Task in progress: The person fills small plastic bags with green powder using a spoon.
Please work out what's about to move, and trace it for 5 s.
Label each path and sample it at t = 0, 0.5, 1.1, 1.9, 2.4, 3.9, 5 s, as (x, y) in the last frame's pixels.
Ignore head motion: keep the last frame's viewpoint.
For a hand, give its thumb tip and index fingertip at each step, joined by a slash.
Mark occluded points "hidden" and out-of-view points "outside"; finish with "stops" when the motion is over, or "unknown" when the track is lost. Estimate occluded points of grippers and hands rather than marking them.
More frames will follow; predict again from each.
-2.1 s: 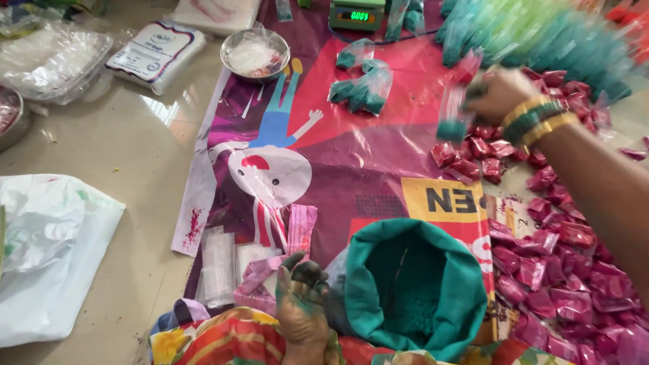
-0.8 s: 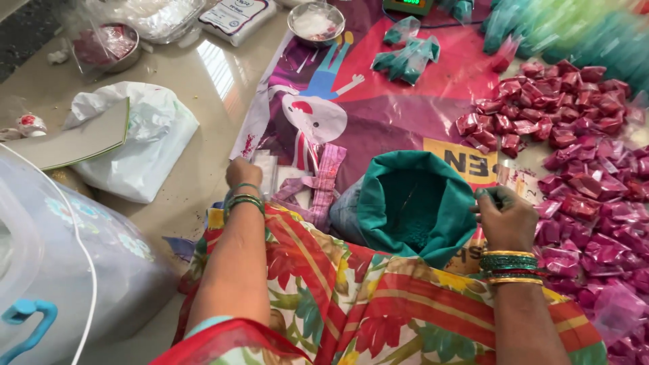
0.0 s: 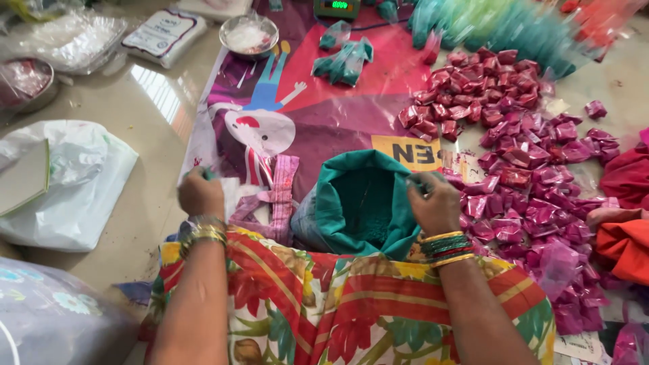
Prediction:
small clear plastic bag: (211, 174) (351, 190) (337, 218) (335, 224) (340, 208) (311, 218) (297, 214)
left hand: (210, 176)/(208, 173) (347, 205)/(347, 205) (336, 197)/(327, 196) (335, 196)/(330, 200) (354, 232)/(348, 222) (278, 201)/(281, 170) (255, 195)/(286, 192)
right hand: (408, 182)/(411, 178) (360, 193)/(356, 196) (352, 213)/(344, 197) (352, 229)/(348, 220) (347, 237)/(331, 217) (348, 235)/(312, 204) (371, 191)/(364, 181)

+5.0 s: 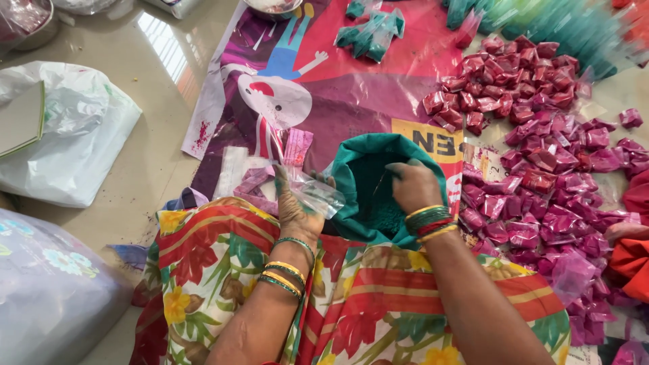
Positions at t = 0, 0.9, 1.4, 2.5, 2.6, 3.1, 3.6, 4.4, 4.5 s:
metal spoon: (378, 184) hidden hidden hidden hidden (376, 198) (380, 189) (386, 185) (379, 186)
right hand: (393, 179)/(387, 168) (392, 174)/(383, 170) (364, 206)/(360, 177) (384, 176)/(397, 168) (383, 179)/(391, 172) (381, 183)/(383, 181) (389, 179)/(394, 183) (433, 177)/(436, 181) (426, 178)/(429, 180)

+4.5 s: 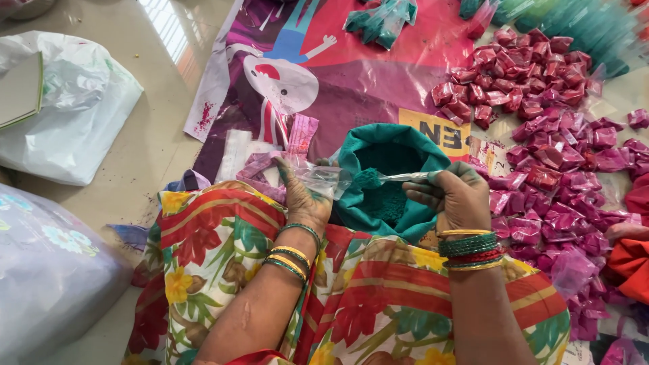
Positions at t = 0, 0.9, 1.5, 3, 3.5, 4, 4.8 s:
small clear plastic bag: (318, 179) (317, 177) (317, 174) (348, 169) (339, 181) (332, 193) (329, 189)
metal spoon: (393, 178) (395, 161) (392, 181) (403, 177) (377, 193) (371, 207) (394, 181)
left hand: (276, 158)/(308, 153) (278, 158)/(307, 153) (276, 158)/(306, 148) (310, 158)/(313, 151) (320, 165)/(316, 163) (319, 184)/(307, 156) (302, 168)/(309, 170)
right hand: (439, 172)/(442, 175) (422, 180)/(425, 185) (401, 174)/(407, 178) (445, 170)/(448, 174) (388, 210)/(402, 213) (383, 227)/(398, 227) (396, 177)/(403, 175)

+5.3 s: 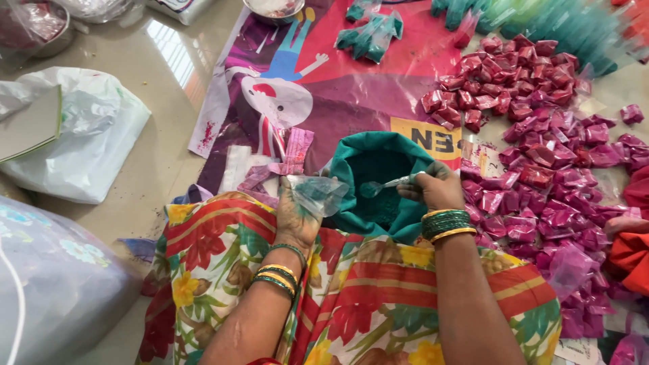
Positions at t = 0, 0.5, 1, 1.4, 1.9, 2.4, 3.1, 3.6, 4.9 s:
small clear plastic bag: (317, 194) (325, 186) (325, 184) (328, 188) (320, 181) (323, 185) (324, 186) (325, 186) (324, 180)
metal spoon: (391, 184) (410, 174) (389, 181) (365, 179) (404, 161) (377, 190) (402, 181) (385, 180) hidden
right hand: (415, 176)/(420, 176) (455, 166)/(456, 166) (429, 170)/(433, 172) (393, 174)/(399, 178) (431, 164)/(434, 168) (376, 188)/(382, 190) (436, 172)/(443, 175) (426, 168)/(429, 171) (371, 191)/(376, 181)

